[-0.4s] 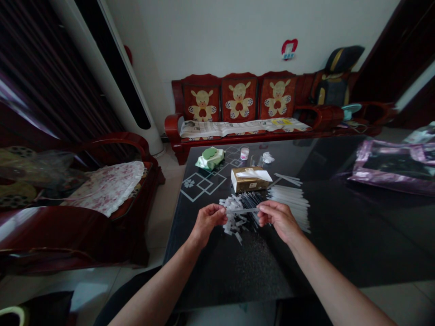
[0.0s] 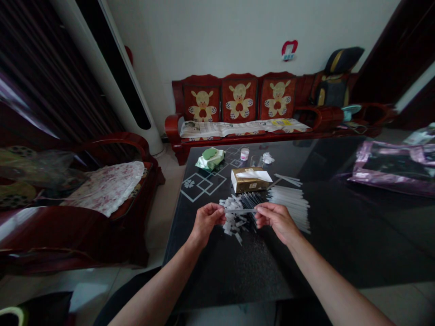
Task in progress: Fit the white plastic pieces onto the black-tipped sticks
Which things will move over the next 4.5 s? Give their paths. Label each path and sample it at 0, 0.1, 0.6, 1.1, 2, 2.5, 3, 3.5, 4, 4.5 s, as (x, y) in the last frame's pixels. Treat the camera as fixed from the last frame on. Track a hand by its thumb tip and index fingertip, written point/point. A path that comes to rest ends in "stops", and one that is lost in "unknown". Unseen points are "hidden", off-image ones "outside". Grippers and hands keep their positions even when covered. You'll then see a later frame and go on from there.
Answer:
translucent white pen: (241, 211) (241, 211) (239, 211) (230, 215) (228, 222) (233, 220) (198, 209) (199, 201) stops
left hand: (225, 209)/(224, 211) (225, 209)/(224, 211) (223, 205)/(222, 209) (222, 204)/(228, 208) (219, 207)/(226, 216) (231, 212)/(235, 216) (199, 200)/(199, 199) (199, 205)/(201, 201) (191, 194)/(186, 181) (190, 200)/(186, 199)
right hand: (258, 208)/(256, 209) (258, 208)/(256, 209) (256, 211)/(254, 213) (239, 224)/(238, 233) (237, 225)/(233, 238) (236, 221)/(234, 234) (256, 210)/(253, 216) (256, 212)/(252, 216) stops

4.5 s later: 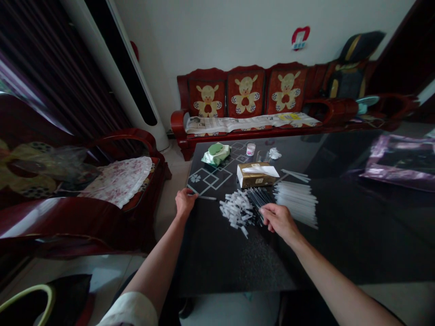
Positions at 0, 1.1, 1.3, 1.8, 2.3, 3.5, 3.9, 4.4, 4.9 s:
black-tipped pen refill: hidden hidden hidden (263, 206) (260, 204) (248, 206) (256, 205) (242, 218) (224, 199)
left hand: (196, 194)/(193, 192) (235, 217)/(240, 213) (236, 218)/(241, 215) (235, 216)/(239, 215) (247, 213)/(249, 211) (231, 202)/(232, 201) (236, 209)/(237, 208) (242, 207)/(243, 210) (233, 202)/(231, 208)
right hand: (262, 208)/(260, 213) (265, 211)/(267, 211) (266, 210)/(267, 212) (269, 208)/(267, 212) (267, 207)/(266, 211) (264, 212)/(265, 215) (268, 214)/(270, 220) (250, 221)/(250, 226) (264, 219)/(262, 221)

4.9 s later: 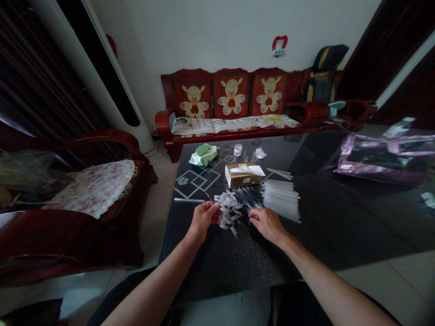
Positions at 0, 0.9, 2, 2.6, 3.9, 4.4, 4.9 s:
black-tipped pen refill: (213, 201) (215, 204) (217, 207) (226, 215) (244, 253) hidden hidden
translucent white pen barrel: hidden hidden (278, 211) (274, 210) (246, 218) (233, 229) (222, 214)
left hand: (221, 204)/(219, 210) (223, 205)/(223, 210) (225, 208)/(224, 212) (230, 211)/(230, 216) (245, 228)/(249, 234) (233, 214)/(234, 218) (228, 210)/(226, 213)
right hand: (252, 218)/(250, 220) (258, 218)/(256, 214) (284, 214)/(283, 212) (276, 211)/(277, 211) (245, 216)/(248, 223) (239, 247)/(245, 247) (258, 221)/(261, 224)

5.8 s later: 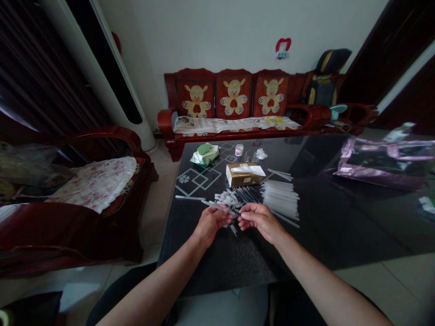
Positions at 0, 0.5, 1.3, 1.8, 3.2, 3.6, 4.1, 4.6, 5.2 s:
right hand: (242, 214)/(241, 212) (238, 215)/(238, 212) (236, 211)/(235, 213) (235, 212)/(234, 213) (237, 210)/(235, 219) (236, 210)/(236, 220) (236, 211)/(235, 216) (235, 212)/(236, 221) (234, 214)/(234, 223)

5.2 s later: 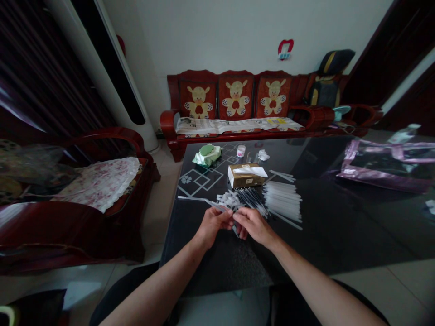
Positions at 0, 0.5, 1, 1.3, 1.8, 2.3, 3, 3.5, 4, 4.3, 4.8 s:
translucent white pen barrel: (224, 209) (245, 199) (238, 204) (232, 205) (230, 209) (225, 213) (225, 212) (224, 210) (193, 203) stops
small white pen cap: hidden (236, 225) (218, 200) (214, 198) (217, 201) (216, 204) (218, 203) hidden hidden hidden hidden
left hand: (233, 211)/(234, 215) (238, 233)/(240, 238) (220, 201)/(221, 199) (214, 197)/(213, 194) (215, 196)/(219, 197) (215, 200)/(221, 200) (217, 200)/(224, 200) (215, 209)/(220, 209) (189, 202)/(192, 202) (191, 203)/(196, 198) (191, 201)/(196, 198)
right hand: (236, 215)/(236, 224) (250, 203)/(249, 209) (249, 208)/(246, 212) (247, 210)/(244, 215) (239, 215)/(239, 222) (229, 220)/(230, 226) (233, 215)/(230, 226) (240, 213)/(238, 223) (249, 209)/(246, 217) stops

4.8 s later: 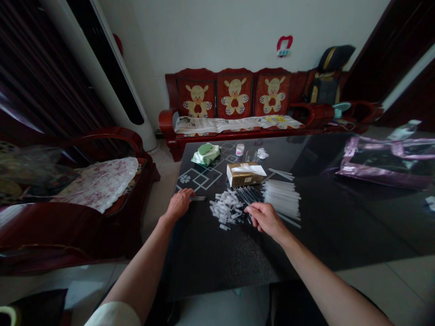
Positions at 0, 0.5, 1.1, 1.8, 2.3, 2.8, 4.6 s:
left hand: (190, 201)/(194, 197) (217, 209)/(221, 204) (224, 215)/(228, 212) (232, 218)/(232, 218) (231, 217)/(229, 217) (229, 215)/(228, 214) (224, 222)/(227, 219)
right hand: (248, 208)/(246, 215) (253, 209)/(250, 211) (239, 216)/(237, 218) (281, 208)/(279, 210) (283, 214)/(281, 216) (289, 213)/(287, 215) unknown

